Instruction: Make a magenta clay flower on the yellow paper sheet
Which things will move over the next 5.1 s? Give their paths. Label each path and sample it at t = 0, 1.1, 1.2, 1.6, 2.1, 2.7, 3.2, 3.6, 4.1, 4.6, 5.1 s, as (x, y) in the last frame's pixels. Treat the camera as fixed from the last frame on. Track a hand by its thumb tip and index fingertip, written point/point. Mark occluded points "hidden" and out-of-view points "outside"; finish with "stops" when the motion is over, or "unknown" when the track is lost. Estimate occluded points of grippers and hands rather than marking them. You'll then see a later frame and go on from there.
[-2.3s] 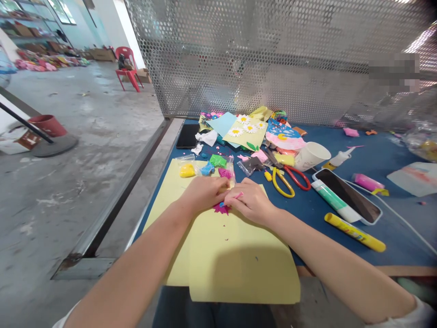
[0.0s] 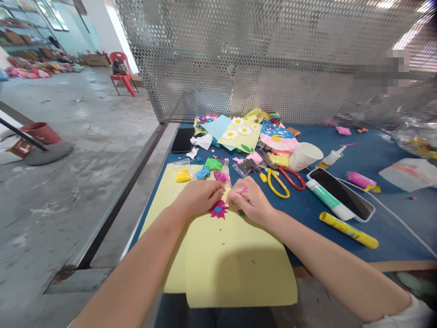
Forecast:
left hand: (221, 190)/(221, 194) (223, 198)/(220, 195) stops

